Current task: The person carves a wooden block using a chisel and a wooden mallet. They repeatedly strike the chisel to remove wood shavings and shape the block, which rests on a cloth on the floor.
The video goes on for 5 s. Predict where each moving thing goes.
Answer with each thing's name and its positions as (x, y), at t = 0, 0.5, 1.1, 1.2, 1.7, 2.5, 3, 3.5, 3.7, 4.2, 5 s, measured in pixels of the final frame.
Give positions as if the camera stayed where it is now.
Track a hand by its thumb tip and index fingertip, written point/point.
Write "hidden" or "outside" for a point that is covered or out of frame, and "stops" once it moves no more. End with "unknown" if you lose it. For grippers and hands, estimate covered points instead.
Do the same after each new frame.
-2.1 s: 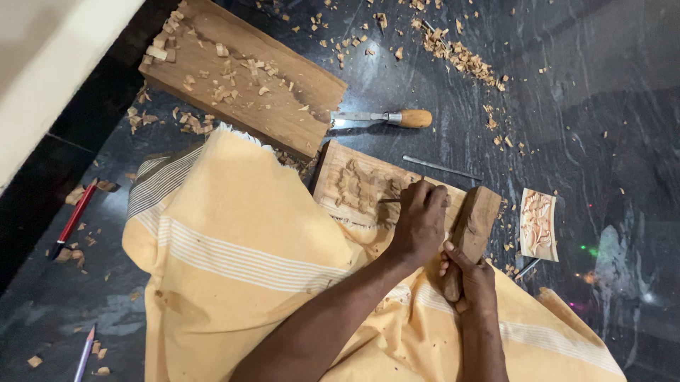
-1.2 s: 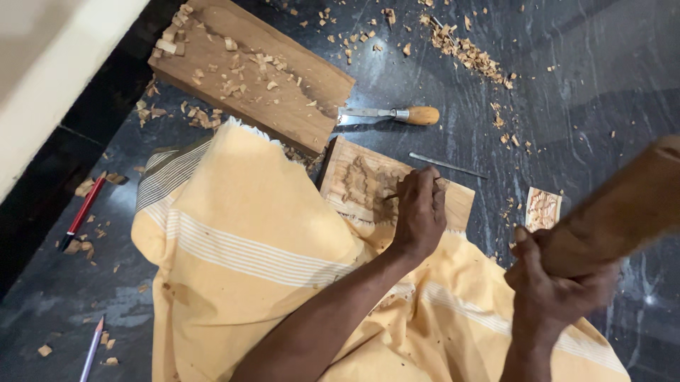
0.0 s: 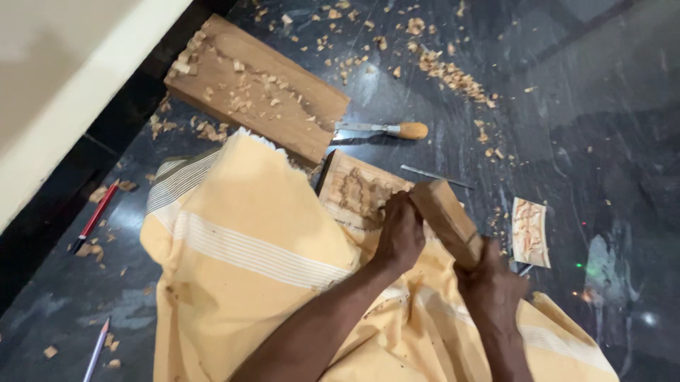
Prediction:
wooden block mallet: (452, 228) (557, 255) (590, 242) (586, 231) (486, 223) (470, 230) (468, 229) (467, 231) (468, 230) (467, 234) (504, 204)
small narrow carving chisel: (397, 206) (413, 200) (406, 196) (405, 198) (414, 182) (369, 160) (373, 157) (361, 159) (363, 162) (359, 165) (383, 176)
left hand: (418, 215)/(423, 203) (436, 199)/(439, 188) (424, 195)/(425, 183) (419, 202)/(424, 189) (424, 179)/(420, 169) (376, 155)/(368, 162) (378, 167)/(377, 163) (374, 168)/(374, 166) (373, 174)/(367, 176) (369, 161)/(369, 159) (390, 181)/(389, 176)
right hand: (459, 266)/(482, 246) (496, 278)/(539, 264) (518, 257)/(546, 259) (517, 250)/(551, 247) (462, 255)/(494, 250) (439, 253)/(445, 252) (438, 253)/(446, 250) (438, 254)/(448, 248) (438, 254)/(448, 247) (440, 258)/(451, 246) (477, 240)/(513, 233)

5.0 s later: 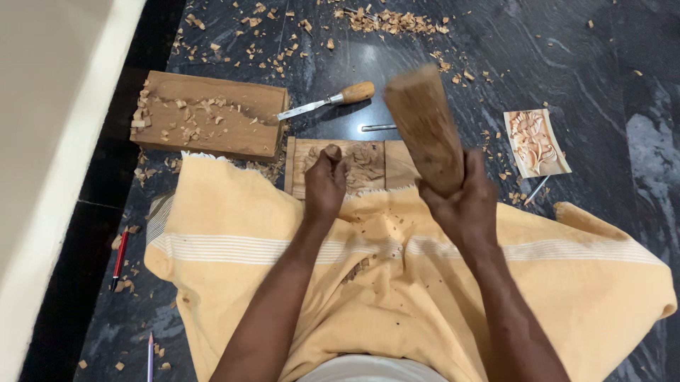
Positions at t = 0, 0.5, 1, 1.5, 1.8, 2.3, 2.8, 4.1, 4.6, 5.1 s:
wooden block mallet: (429, 136) (354, 93) (406, 106) (363, 145) (399, 98) (403, 76) (421, 139) (450, 107) (456, 145) (459, 144)
small narrow carving chisel: (334, 158) (332, 159) (329, 157) (336, 163) (316, 160) (334, 160) (308, 152) (369, 158) (351, 129) (366, 156)
left hand: (341, 160)/(341, 155) (341, 158)/(341, 159) (337, 155)/(340, 158) (347, 164)/(342, 159) (320, 155)/(324, 157) (344, 162)/(342, 161) (313, 146)/(317, 147) (370, 166)/(374, 157) (352, 140)/(357, 139) (373, 159)/(374, 156)
right hand: (418, 182)/(452, 160) (379, 152)/(402, 115) (419, 159)/(446, 125) (412, 156)/(406, 141) (414, 155)/(442, 127) (416, 136)/(450, 106) (420, 192)/(444, 165) (429, 155)/(458, 125) (436, 190)/(454, 167) (435, 187)/(452, 170)

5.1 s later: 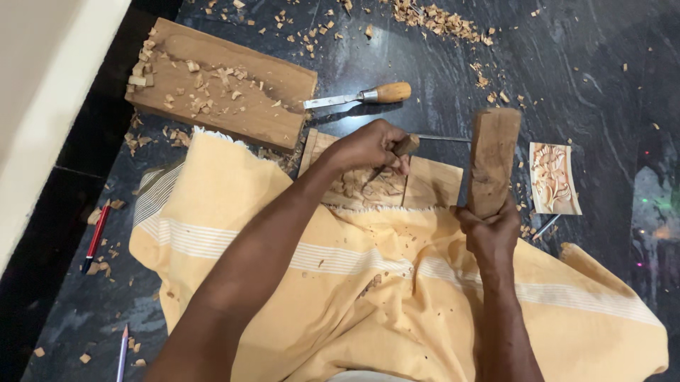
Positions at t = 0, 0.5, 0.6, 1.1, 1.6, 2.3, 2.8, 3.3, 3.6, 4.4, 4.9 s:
wooden block mallet: (492, 168) (523, 171) (529, 171) (451, 196) (466, 194) (492, 193) (509, 190) (466, 185) (475, 188) (489, 188) (514, 180)
small narrow carving chisel: (391, 158) (395, 156) (394, 162) (397, 174) (386, 127) (420, 170) (409, 173) (406, 167) (406, 171) (414, 170) (405, 163)
left hand: (397, 163)/(400, 160) (398, 163)/(404, 163) (396, 168)/(399, 167) (390, 177)/(398, 183) (383, 144)/(387, 143) (450, 167)/(445, 159) (431, 174)/(436, 165) (430, 177)/(432, 162) (430, 176)/(432, 164) (441, 172)/(440, 168) (427, 165)/(429, 156)
right hand: (456, 207)/(477, 192) (473, 210)/(499, 198) (477, 211)/(504, 197) (432, 232)/(457, 216) (434, 227)/(458, 205) (448, 226)/(469, 215) (464, 220)/(483, 213) (449, 225)/(476, 209) (442, 223)/(463, 206) (444, 217)/(461, 215) (457, 208)/(484, 203)

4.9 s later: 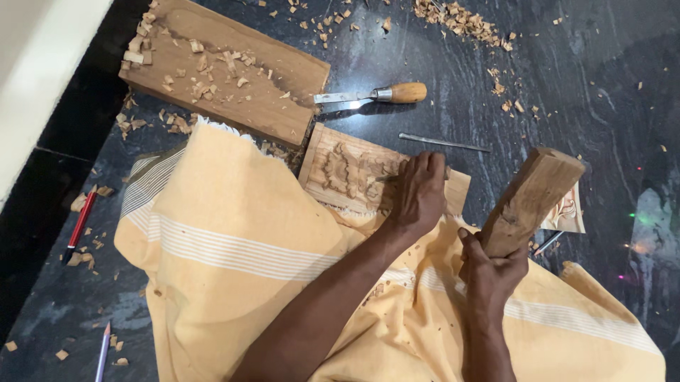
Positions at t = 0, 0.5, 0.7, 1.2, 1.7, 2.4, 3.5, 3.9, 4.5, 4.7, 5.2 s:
wooden block mallet: (527, 208) (485, 188) (481, 190) (491, 189) (466, 199) (481, 199) (473, 180) (514, 166) (478, 156) (469, 163) (498, 155)
small narrow carving chisel: (414, 176) (408, 174) (407, 174) (406, 173) (403, 178) (402, 174) (402, 170) (405, 165) (401, 171) stops
left hand: (436, 181)/(440, 172) (435, 176)/(437, 165) (437, 173)/(437, 168) (441, 175)/(434, 164) (433, 177)/(432, 170) (430, 169)/(429, 152) (434, 167)/(431, 157) (430, 161)/(431, 153) (431, 156)/(430, 149) (430, 154)/(428, 150) (427, 161)/(422, 150)
right hand: (464, 230)/(492, 228) (450, 222)/(469, 205) (450, 225)/(465, 211) (453, 225)/(455, 220) (443, 236)/(458, 215) (444, 231)/(450, 217) (446, 216)/(469, 194) (468, 205)/(497, 189) (468, 199)/(485, 174) (464, 205)/(478, 178) (475, 199)/(488, 182)

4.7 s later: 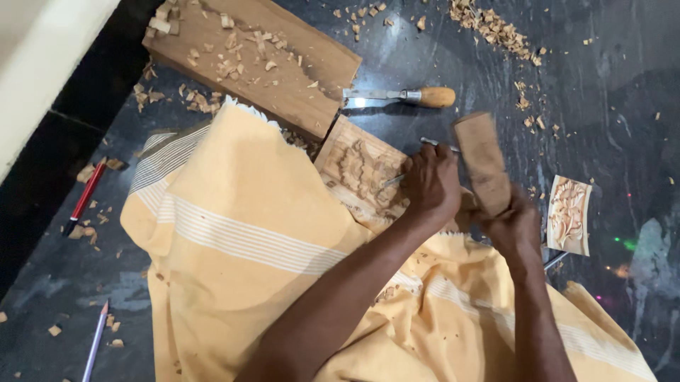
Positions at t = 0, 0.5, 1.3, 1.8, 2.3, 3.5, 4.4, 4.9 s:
wooden block mallet: (484, 170) (513, 165) (524, 210) (553, 225) (485, 222) (461, 221) (502, 236) (505, 230)
small narrow carving chisel: (414, 171) (411, 169) (432, 187) (424, 178) (415, 181) (410, 181) (420, 187) (424, 176)
left hand: (448, 156)/(445, 152) (443, 163)/(439, 152) (471, 196)/(466, 201) (457, 181)/(454, 180) (446, 195)/(450, 176) (435, 188)/(442, 174) (456, 217)/(441, 200) (457, 172)/(449, 177)
right hand: (475, 211)/(491, 185) (486, 206)/(499, 191) (484, 239)/(498, 233) (497, 249)/(518, 247) (441, 246)/(457, 236) (426, 252)/(451, 227) (450, 258)/(473, 251) (449, 252)/(499, 238)

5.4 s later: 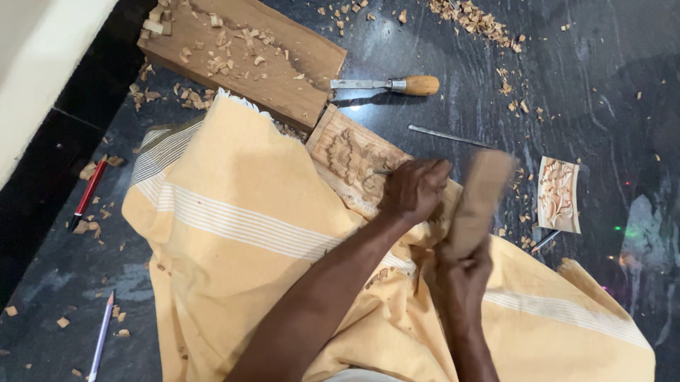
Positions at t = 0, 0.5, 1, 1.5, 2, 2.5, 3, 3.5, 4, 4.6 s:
wooden block mallet: (476, 209) (460, 215) (489, 218) (470, 205) (464, 204) (507, 201) (475, 181) (495, 172) (482, 180) (510, 168)
small narrow carving chisel: (410, 171) (407, 178) (414, 179) (408, 172) (404, 174) (408, 172) (411, 169) (408, 169) (394, 177) (405, 165)
left hand: (440, 177)/(442, 172) (437, 181)/(441, 172) (441, 187)/(442, 184) (434, 176)/(439, 170) (433, 173)/(434, 170) (445, 171)/(437, 171) (436, 173)/(437, 163) (429, 168)/(435, 158) (432, 167)/(431, 174) (435, 160)/(432, 153)
right hand: (441, 245)/(456, 223) (430, 250)/(444, 228) (444, 243)/(462, 231) (439, 245)/(449, 222) (435, 238)/(453, 215) (459, 230)/(484, 221) (456, 220)/(474, 190) (461, 211)/(482, 194) (458, 219)/(474, 201) (473, 209)/(506, 178)

